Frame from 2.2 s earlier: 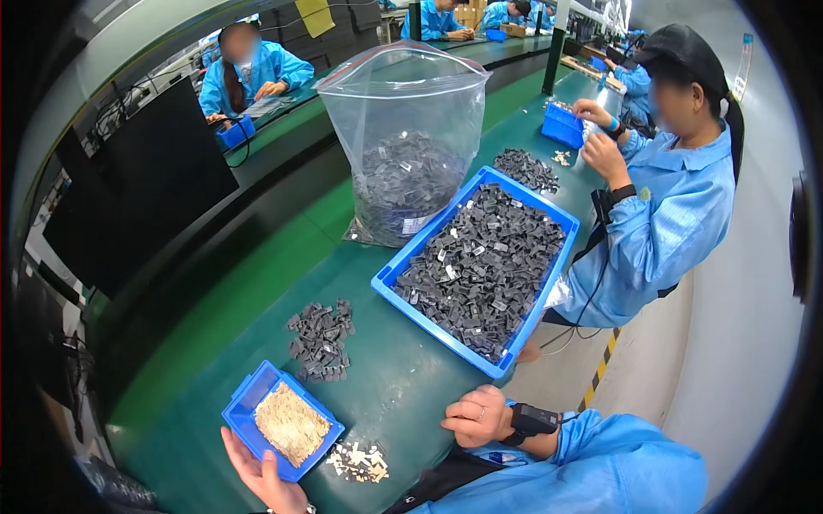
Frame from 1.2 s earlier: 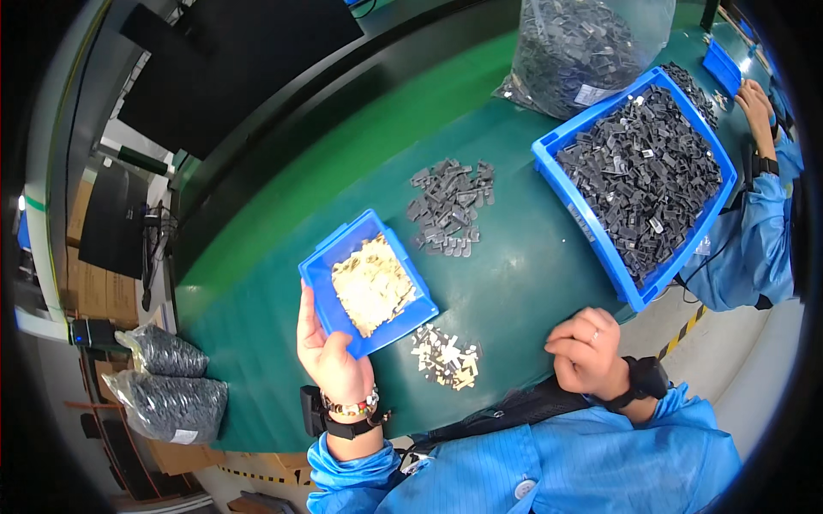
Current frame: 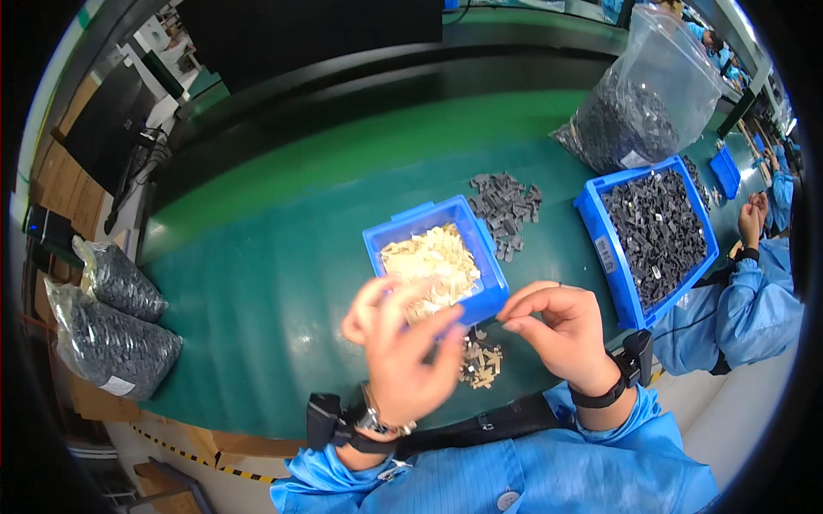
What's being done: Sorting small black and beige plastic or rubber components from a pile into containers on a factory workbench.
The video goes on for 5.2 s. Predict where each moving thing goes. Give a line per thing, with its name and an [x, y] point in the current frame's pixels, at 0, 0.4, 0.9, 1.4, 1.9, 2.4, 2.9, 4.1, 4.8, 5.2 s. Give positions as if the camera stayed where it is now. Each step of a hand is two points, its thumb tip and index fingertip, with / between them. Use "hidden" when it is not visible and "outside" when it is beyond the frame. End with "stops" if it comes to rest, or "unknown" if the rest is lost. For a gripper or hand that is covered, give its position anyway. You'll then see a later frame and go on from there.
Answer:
small black adhesive strip: [499, 321] [468, 309] [459, 303] [456, 308] [464, 318] [476, 326] [504, 308] [511, 302] [520, 277] [519, 294]
left hand: [447, 331]/[451, 313] [465, 327]/[464, 317] [449, 318]/[449, 313] [444, 320]/[439, 320] [454, 329]/[456, 320] [463, 332]/[470, 328] [402, 303]/[407, 301] [472, 329]/[471, 329] [498, 345]/[515, 319] [504, 346]/[500, 332]
right hand: [506, 323]/[501, 315] [476, 314]/[470, 305] [475, 312]/[468, 304] [472, 313]/[465, 303] [479, 324]/[472, 320] [493, 330]/[485, 326] [517, 312]/[512, 307] [514, 310]/[513, 308] [519, 338]/[526, 280] [520, 340]/[516, 297]

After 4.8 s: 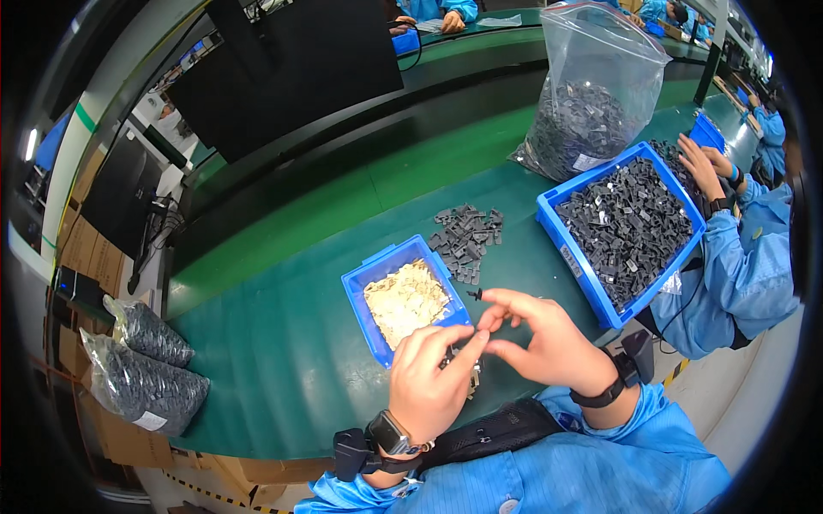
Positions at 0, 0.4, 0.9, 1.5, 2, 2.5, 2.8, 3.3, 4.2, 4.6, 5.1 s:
small black adhesive strip: [476, 294] [479, 309] [486, 320] [487, 350] [484, 349] [487, 381] [510, 365] hidden hidden hidden hidden
dark gray plastic cover: hidden hidden [485, 352] [479, 361] [478, 360] [486, 383] [508, 366] hidden hidden hidden hidden
small black adhesive strip: hidden hidden hidden hidden hidden hidden hidden hidden [475, 361] [457, 360] [430, 351]
left hand: [468, 357]/[475, 332] [475, 358]/[467, 345] [475, 365]/[477, 357] [469, 364]/[458, 372] [471, 361]/[458, 376] [478, 378]/[447, 399] [491, 372]/[462, 393] [411, 359]/[397, 367] [417, 380]/[413, 380] [449, 376]/[446, 361] [431, 362]/[441, 361]
right hand: [485, 348]/[479, 296] [485, 350]/[477, 312] [494, 339]/[482, 323] [488, 360]/[485, 360] [484, 358]/[482, 356] [494, 388]/[488, 376] [509, 370]/[508, 356] [497, 311]/[492, 299] [481, 359]/[481, 356] [462, 365]/[458, 353] [457, 365]/[443, 361]

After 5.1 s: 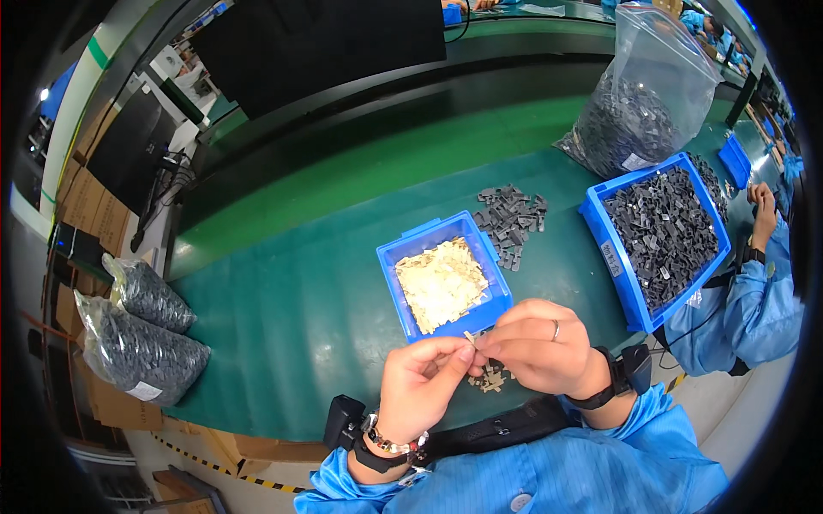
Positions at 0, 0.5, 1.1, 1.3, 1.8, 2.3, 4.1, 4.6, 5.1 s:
small black adhesive strip: [469, 338] [463, 335] [469, 331] [467, 328] [456, 324] [464, 330] [474, 342] [474, 339] [480, 338]
left hand: [469, 350]/[478, 349] [465, 349]/[474, 346] [464, 335]/[468, 337] [458, 332]/[462, 334] [444, 332]/[453, 334] [454, 338]/[457, 333] [469, 353]/[472, 350] [463, 349]/[469, 345] [457, 338]/[458, 341]
right hand: [496, 355]/[487, 351] [488, 353]/[485, 343] [481, 333]/[487, 317] [477, 324]/[483, 312] [467, 329]/[462, 304] [470, 335]/[464, 298] [483, 345]/[473, 312] stops

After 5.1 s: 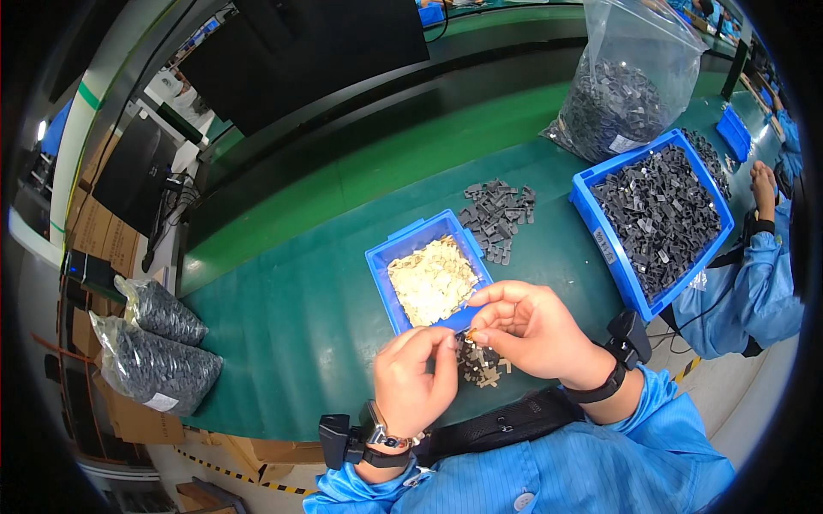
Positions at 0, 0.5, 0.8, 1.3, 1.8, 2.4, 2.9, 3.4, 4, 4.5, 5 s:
small black adhesive strip: [471, 334] [489, 323] [497, 317] [507, 341] [489, 396] [498, 286] [499, 219] [521, 197] [508, 345] [508, 341] [499, 340]
left hand: [448, 336]/[449, 338] [407, 310]/[407, 308] [439, 322]/[443, 317] [476, 355]/[481, 367] [445, 332]/[481, 395] [465, 336]/[480, 402] [460, 348]/[491, 386] [488, 358]/[492, 375] [474, 355]/[482, 348] [465, 352]/[475, 345] [465, 353]/[475, 346]
right hand: [474, 337]/[465, 307] [491, 326]/[490, 297] [494, 326]/[506, 299] [505, 351]/[513, 336] [501, 399]/[492, 391] [506, 406]/[488, 398] [512, 277]/[496, 256] [523, 267]/[523, 259] [515, 364]/[527, 347] [509, 353]/[518, 308] [503, 350]/[516, 307]

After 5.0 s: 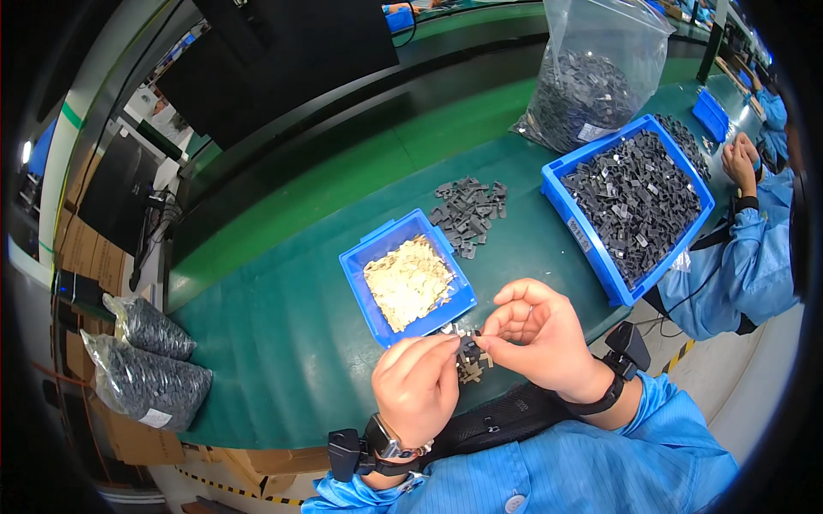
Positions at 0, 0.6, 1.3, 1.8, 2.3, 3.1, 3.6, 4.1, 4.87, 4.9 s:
small black adhesive strip: [477, 334] [476, 335] [473, 340] [472, 364] [472, 356] hidden hidden hidden hidden hidden
dark gray plastic cover: [467, 344] [467, 344] [469, 345] [472, 368] [470, 358] hidden hidden hidden hidden hidden
small black adhesive strip: hidden hidden hidden hidden hidden hidden hidden [472, 350] [432, 334] [431, 334]
left hand: [444, 350]/[452, 342] [446, 350]/[452, 342] [449, 352]/[455, 346] [463, 364]/[462, 358] [457, 360]/[440, 320] [407, 351]/[392, 338] [429, 357]/[426, 346] [463, 358]/[469, 343] [433, 351]/[425, 348] [433, 350]/[423, 348]
right hand: [481, 345]/[491, 301] [479, 345]/[488, 304] [481, 348]/[485, 309] [482, 378]/[473, 357] [476, 367]/[474, 349] [527, 330]/[522, 317] [494, 366]/[493, 352] [480, 356]/[474, 336] [455, 349]/[444, 338] [455, 351]/[442, 340]

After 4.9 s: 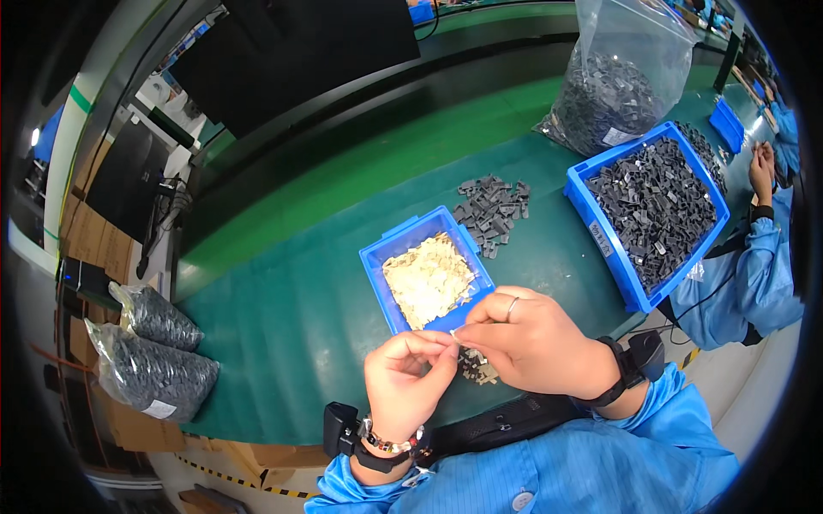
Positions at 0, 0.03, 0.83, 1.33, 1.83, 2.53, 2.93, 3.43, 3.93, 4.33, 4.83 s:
small black adhesive strip: [454, 334] [453, 334] [439, 326] [449, 327] [438, 312] [437, 314] [443, 316] [443, 320] stops
left hand: [453, 351]/[446, 348] [453, 350]/[444, 348] [432, 335]/[409, 331] [436, 332]/[418, 327] [427, 324]/[410, 325] [427, 321]/[410, 321] [436, 327]/[412, 330] [438, 328]/[404, 332] [427, 326]/[400, 333] [437, 338]/[420, 347] [438, 334]/[423, 341]
right hand: [476, 350]/[466, 339] [476, 352]/[464, 341] [469, 302]/[462, 296] [464, 326]/[458, 324] [445, 325]/[439, 309] [454, 318]/[448, 316] [458, 323]/[455, 320] [460, 329]/[457, 325] stops

